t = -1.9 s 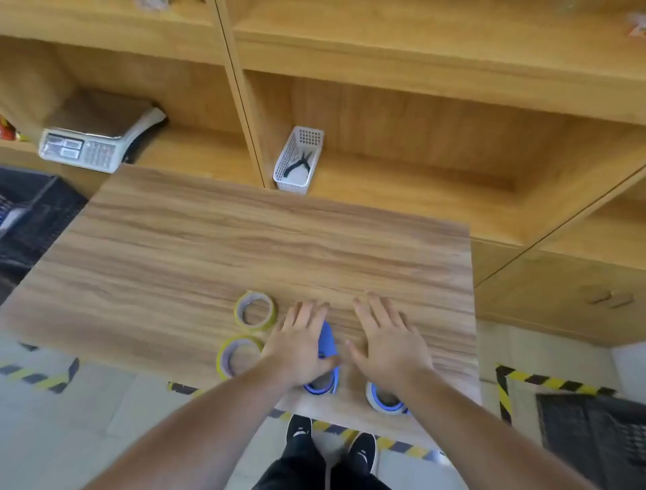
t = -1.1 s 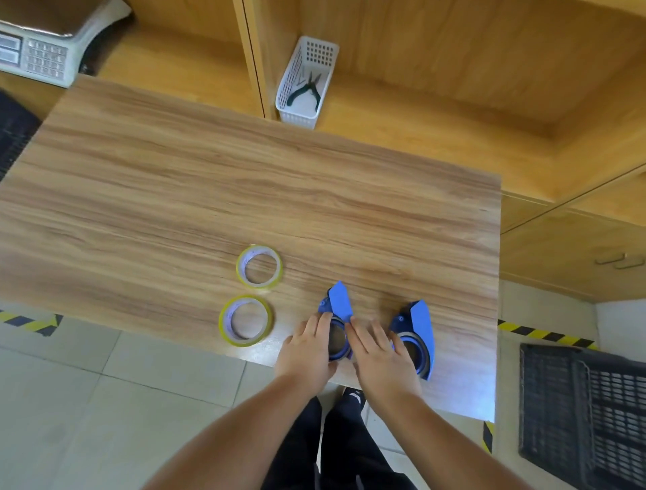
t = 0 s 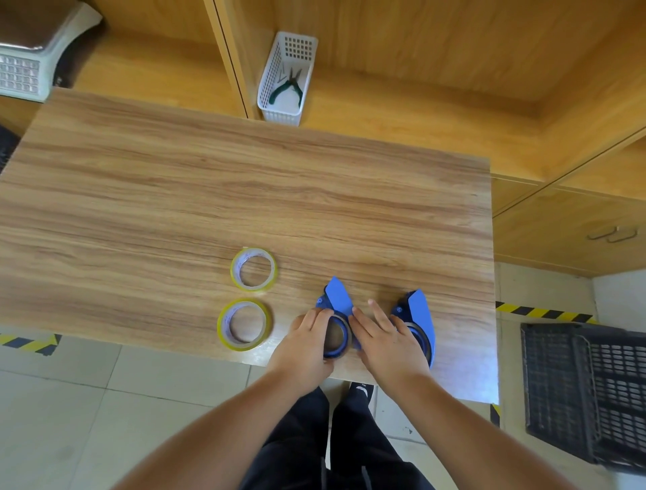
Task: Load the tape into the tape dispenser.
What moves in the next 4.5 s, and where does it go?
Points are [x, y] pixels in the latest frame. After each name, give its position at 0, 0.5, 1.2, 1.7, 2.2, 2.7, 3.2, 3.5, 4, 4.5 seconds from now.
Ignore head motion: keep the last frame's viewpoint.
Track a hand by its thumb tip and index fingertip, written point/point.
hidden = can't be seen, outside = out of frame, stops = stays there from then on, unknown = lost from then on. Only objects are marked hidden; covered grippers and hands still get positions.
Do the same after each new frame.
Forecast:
red-printed empty tape core: [330, 335] [325, 275] [339, 236] stops
thin white tape roll: [416, 343] [416, 343] [416, 343] [415, 343] [413, 345] [416, 347] [423, 348] [428, 332] [431, 249] [422, 249]
left hand: [328, 359]/[331, 311] [328, 301]/[323, 253] [343, 259]/[338, 221] [411, 349]/[407, 304] [420, 370]/[401, 316] [415, 370]/[405, 315] [421, 369]/[413, 311] [428, 353]/[418, 294] [434, 272]/[420, 225] [424, 271]/[414, 225]
right hand: [369, 362]/[359, 324] [359, 363]/[360, 324] [409, 333]/[417, 312] [437, 352]/[438, 313] [437, 356]/[431, 319] [454, 350]/[443, 312] [457, 351]/[443, 310] [451, 356]/[444, 311] [473, 309]/[470, 288] [455, 309]/[465, 279]

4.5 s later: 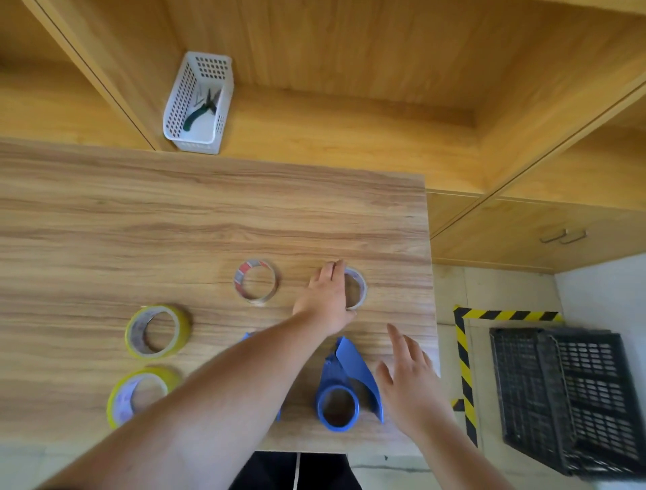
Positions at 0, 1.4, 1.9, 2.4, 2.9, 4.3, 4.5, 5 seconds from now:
blue tape dispenser: [247, 336] [252, 375] [260, 365] [260, 365] [254, 364] [252, 373] stops
blue tape dispenser: [345, 382] [345, 382] [345, 382] [345, 382] [345, 382] [349, 372] stops
yellow tape roll: [157, 331] [182, 354] [240, 415] [249, 402] [239, 405] stops
yellow tape roll: [141, 396] [141, 396] [141, 396] [141, 396] [141, 396] [329, 413] [342, 411] [343, 403]
left hand: [354, 312]/[341, 260] [192, 388]/[155, 320] [248, 451]/[219, 379] [255, 433]/[224, 366] [230, 427]/[197, 372] [352, 463]/[310, 383] [367, 456]/[322, 383] [364, 439]/[324, 375]
right hand: [382, 360]/[393, 322] [260, 408]/[261, 359] [275, 413]/[264, 369] [277, 410]/[264, 368] [271, 407]/[259, 364] [384, 415]/[372, 373] [387, 418]/[375, 377] [391, 412]/[375, 376]

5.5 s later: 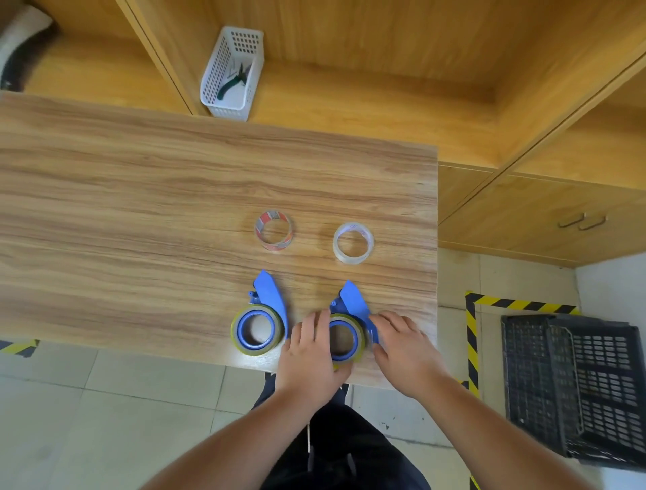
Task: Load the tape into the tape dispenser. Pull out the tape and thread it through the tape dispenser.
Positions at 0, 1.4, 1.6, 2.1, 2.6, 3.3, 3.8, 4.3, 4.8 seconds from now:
blue tape dispenser: [266, 304] [270, 294] [279, 276] [341, 233] [331, 262] [290, 321] [329, 307] [320, 318] [306, 337]
yellow tape roll: [256, 329] [255, 323] [263, 307] [306, 277] [316, 367] [328, 380] [338, 382] [334, 403] [330, 427]
left hand: [349, 358]/[323, 307] [249, 319]/[251, 300] [262, 299]/[259, 282] [291, 272]/[275, 248] [295, 339]/[308, 301] [335, 308]/[322, 312] [344, 267]/[333, 278] [304, 208]/[285, 225] [300, 284]/[301, 304]
right hand: [374, 339]/[370, 310] [261, 315]/[284, 297] [280, 300]/[289, 272] [326, 267]/[326, 267] [318, 342]/[289, 311] [304, 363]/[277, 344] [319, 360]/[300, 344] [318, 377]/[293, 349] [315, 385]/[289, 375]

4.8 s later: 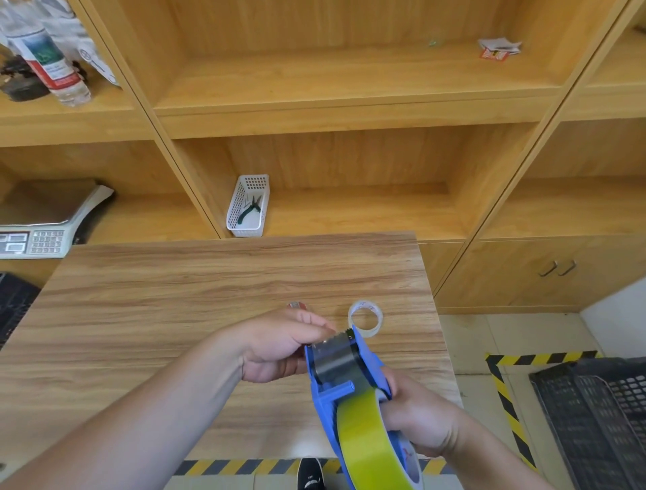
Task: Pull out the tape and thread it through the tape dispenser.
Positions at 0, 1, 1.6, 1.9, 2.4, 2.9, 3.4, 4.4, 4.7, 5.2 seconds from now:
blue tape dispenser: [345, 382] [283, 376] [284, 378] [283, 380] [285, 378] [286, 380] [299, 390] stops
blue tape dispenser: [380, 383] [380, 383] [380, 383] [380, 383] [380, 383] [380, 383] [374, 381] [384, 381] [393, 347] [403, 309]
yellow tape roll: [376, 445] [305, 440] [286, 419] stops
yellow tape roll: [373, 409] [373, 409] [373, 409] [373, 409] [373, 409] [373, 409] [370, 410] [381, 411] [388, 379] [391, 346]
left hand: [335, 341]/[340, 349] [269, 362]/[271, 361] [271, 400]/[270, 399] [270, 408]/[270, 398] [271, 406]/[272, 396] [270, 406]/[271, 396] [340, 390]/[335, 375] [375, 400]/[362, 384] [383, 367]/[372, 357] [388, 357]/[370, 345]
right hand: [358, 422]/[339, 411] [298, 428]/[285, 408] [292, 408]/[300, 392] [293, 408]/[301, 395] [296, 406]/[307, 387] [293, 409]/[308, 383] [377, 379]/[388, 353] [388, 400]/[389, 376] [400, 370]/[393, 341] [397, 345]/[394, 340]

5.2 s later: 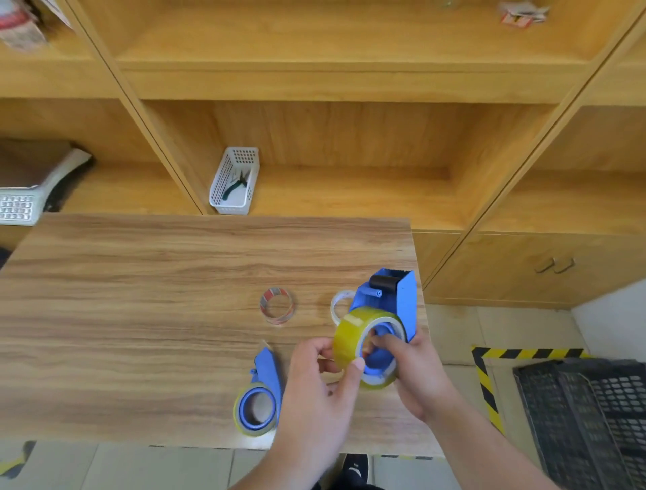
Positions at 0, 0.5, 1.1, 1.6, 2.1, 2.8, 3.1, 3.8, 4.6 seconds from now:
blue tape dispenser: [387, 306] [346, 337] [316, 386] [323, 383] [327, 373] [340, 400] [335, 406] [355, 370] [346, 385]
yellow tape roll: [369, 347] [359, 399] [350, 430] [352, 444] [349, 440] [367, 469] [361, 473] [347, 420] [338, 420]
left hand: [361, 364]/[342, 349] [344, 390]/[344, 358] [331, 356]/[320, 364] [334, 340]/[321, 349] [319, 323]/[306, 335] [328, 351]/[328, 359] [327, 373]/[341, 374] [300, 366]/[303, 365] [320, 404]/[316, 395]
right hand: [375, 347]/[372, 341] [356, 397]/[332, 380] [330, 428]/[313, 416] [323, 433]/[307, 426] [334, 432]/[313, 420] [344, 450]/[324, 428] [341, 453]/[316, 424] [348, 417]/[340, 399] [348, 409]/[354, 381]

